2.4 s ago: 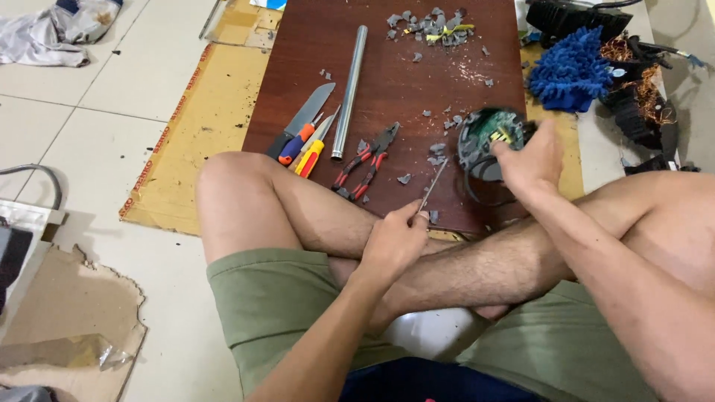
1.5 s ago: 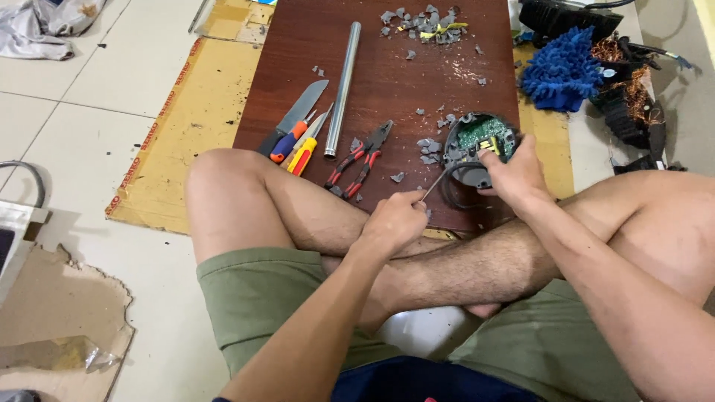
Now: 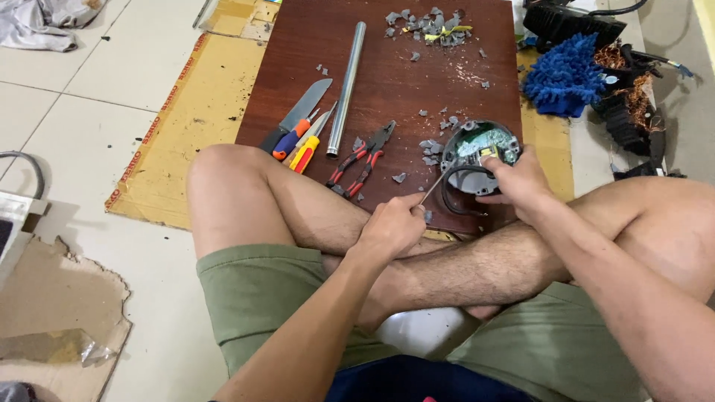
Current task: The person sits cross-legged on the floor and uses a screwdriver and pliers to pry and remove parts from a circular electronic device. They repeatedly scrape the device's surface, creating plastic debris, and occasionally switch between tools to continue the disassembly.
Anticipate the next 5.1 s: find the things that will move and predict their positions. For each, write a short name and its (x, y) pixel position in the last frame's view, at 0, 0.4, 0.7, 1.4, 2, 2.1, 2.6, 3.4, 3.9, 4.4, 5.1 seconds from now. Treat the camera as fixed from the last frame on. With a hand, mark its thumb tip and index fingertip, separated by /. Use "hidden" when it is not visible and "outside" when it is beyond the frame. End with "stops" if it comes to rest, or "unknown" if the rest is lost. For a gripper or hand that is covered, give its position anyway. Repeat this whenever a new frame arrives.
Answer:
round black electronic device with green circuit board and cable: (480, 157) (476, 162) (477, 160) (468, 162) (472, 159) (470, 161) (472, 167) (470, 161) (477, 159) (470, 164) (467, 175)
thin screwdriver with purple handle: (422, 201) (424, 208) (424, 209) (419, 209) (424, 201) (424, 201) (428, 203) (454, 202) (481, 212) (455, 198) (443, 203)
left hand: (417, 208)/(425, 199) (417, 218)/(428, 208) (416, 220)/(426, 210) (418, 226)/(434, 221) (413, 213)/(426, 203) (414, 208)/(428, 201) (415, 212)/(430, 207) (456, 216)/(461, 217) (487, 226)/(480, 215) (454, 218)/(464, 226) (436, 219)/(440, 225)
right hand: (482, 156)/(506, 154) (478, 160)/(504, 157) (478, 158)/(502, 156) (467, 165)/(494, 148) (475, 147)/(490, 132) (468, 149)/(486, 133) (474, 183)/(496, 141) (476, 176)/(495, 147) (480, 172)/(505, 155) (483, 177)/(511, 155) (458, 159)/(482, 151)

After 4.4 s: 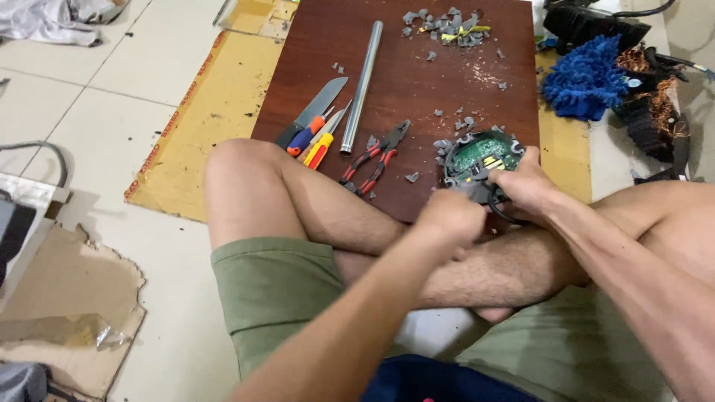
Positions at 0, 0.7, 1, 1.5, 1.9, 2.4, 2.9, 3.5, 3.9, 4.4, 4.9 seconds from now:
round black electronic device with green circuit board and cable: (484, 164) (480, 175) (486, 179) (506, 181) (507, 185) (504, 182) (505, 181) (495, 180) (496, 177) (517, 153) (535, 138)
thin screwdriver with purple handle: (468, 198) (454, 202) (459, 196) (476, 211) (491, 222) (465, 208) (411, 157) (473, 143) stops
pliers with red and black handles: (379, 156) (379, 156) (379, 156) (379, 156) (379, 156) (379, 156) (379, 156) (384, 145) (414, 164) (482, 173) (471, 170)
left hand: (467, 218)/(476, 227) (447, 218)/(451, 225) (454, 222)/(447, 235) (490, 224)/(490, 227) (491, 228)/(486, 215) (462, 226)/(469, 210) (393, 189)/(398, 173) (377, 174)/(359, 150) (402, 178)/(393, 174) (483, 189)/(464, 189) (479, 167)/(482, 179)
right hand: (497, 177)/(526, 155) (472, 159)/(497, 151) (450, 155)/(457, 159) (476, 140)/(495, 152) (515, 140)/(537, 164) (490, 181)/(508, 147) (507, 155)/(518, 148) (505, 160)/(512, 163) (509, 154)/(520, 160) (536, 140)/(552, 128) (582, 112)/(578, 130)

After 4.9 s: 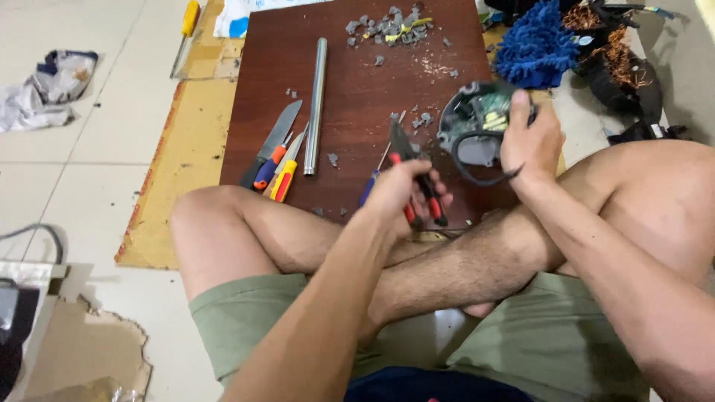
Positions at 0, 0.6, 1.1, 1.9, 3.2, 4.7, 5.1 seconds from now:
round black electronic device with green circuit board and cable: (480, 125) (457, 141) (456, 136) (448, 173) (465, 184) (471, 154) (460, 165)
pliers with red and black handles: (416, 173) (423, 179) (422, 191) (388, 192) (423, 204) (431, 217) (427, 224)
left hand: (426, 168)/(433, 178) (446, 198)/(435, 194) (436, 180)/(437, 179) (386, 194)/(379, 188) (406, 204)/(405, 200) (446, 206)/(456, 214) (437, 219)/(451, 220)
right hand: (517, 92)/(522, 108) (459, 128)/(485, 114) (466, 120)/(489, 111) (449, 183)/(429, 167) (458, 150)/(480, 160) (490, 105)/(499, 113) (463, 120)/(472, 127)

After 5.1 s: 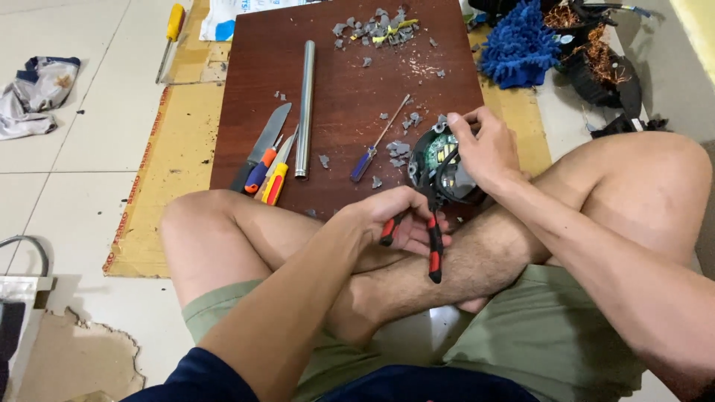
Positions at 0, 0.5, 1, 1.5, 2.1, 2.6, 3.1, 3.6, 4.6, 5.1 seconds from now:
round black electronic device with green circuit board and cable: (449, 163) (443, 170) (443, 160) (425, 169) (429, 165) (444, 180) (450, 184) (431, 173) (424, 168) (427, 144)
pliers with red and black handles: (418, 221) (430, 225) (409, 211) (388, 191) (367, 170) (389, 197) (414, 228) (412, 214) (409, 186) (413, 182)
left hand: (428, 216)/(441, 217) (428, 222)/(452, 213) (414, 207)/(426, 201) (378, 176)/(368, 172) (384, 177)/(378, 170) (411, 207)/(398, 211) (428, 217)/(422, 226) (416, 195)/(405, 203) (421, 205)/(405, 211) (419, 197)/(413, 198)
right hand: (451, 118)/(460, 125) (452, 126)/(456, 141) (462, 116)/(468, 124) (431, 193)/(424, 159) (424, 158)/(436, 148) (445, 158)/(452, 166) (441, 155)/(461, 164) (435, 164)/(460, 150) (426, 169)/(450, 146) (439, 140)/(466, 114)

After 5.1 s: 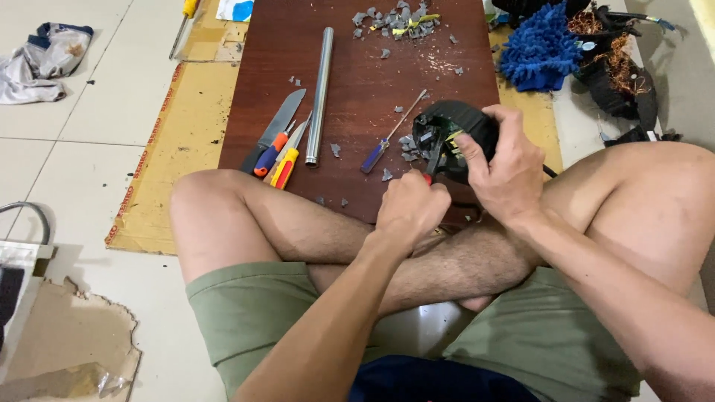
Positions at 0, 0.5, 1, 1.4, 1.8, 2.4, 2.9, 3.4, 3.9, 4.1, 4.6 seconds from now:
round black electronic device with green circuit board and cable: (454, 140) (452, 178) (453, 177) (449, 163) (437, 159) stops
pliers with red and black handles: (428, 179) (431, 193) (423, 198) (407, 207) (404, 196) (380, 192) (369, 205) stops
small black plastic piece: hidden hidden hidden hidden hidden (478, 138) (483, 136) (400, 206) (399, 205) (402, 207) (518, 113)
left hand: (434, 194)/(425, 195) (429, 207)/(414, 204) (429, 223)/(419, 221) (426, 174)/(426, 189) (419, 213)/(411, 232) (402, 183)/(404, 191) (380, 193)/(385, 199) (398, 195)/(395, 202) (393, 203)/(388, 200) (397, 204)/(392, 200) (387, 198)/(398, 204)
right hand: (459, 137)/(487, 112) (443, 142)/(449, 143) (448, 131)/(452, 138) (462, 118)/(464, 138) (461, 120)/(464, 118) (464, 135)/(464, 137) (491, 119)/(503, 130) (407, 212)/(415, 208) (438, 163)/(444, 164) (403, 190)/(402, 174) (523, 104)/(517, 102)

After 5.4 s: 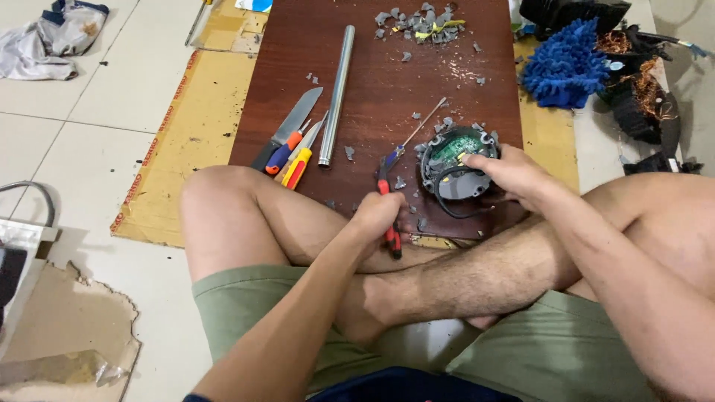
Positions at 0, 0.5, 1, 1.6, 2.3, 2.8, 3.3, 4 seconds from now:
round black electronic device with green circuit board and cable: (459, 162) (462, 167) (463, 170) (462, 171) (452, 171) (452, 182) (462, 170) (462, 176)
thin screwdriver with purple handle: (410, 137) (410, 137) (393, 159) (375, 194) (385, 210) (406, 203) (437, 213) (433, 199)
pliers with red and black handles: (387, 203) (351, 156) (340, 164) stops
left hand: (406, 204)/(405, 208) (361, 182)/(354, 166) (374, 200)/(367, 189) (372, 204)/(371, 207) (391, 210)/(406, 212) (408, 204)/(422, 207) (447, 241)/(440, 219) (441, 225)/(446, 227)
right hand: (463, 160)/(488, 154) (475, 157)/(493, 158) (455, 169)/(492, 144) (469, 161)/(487, 137) (461, 163)/(479, 136) (467, 163)/(464, 144) (494, 158)/(513, 153) (458, 137)/(463, 141)

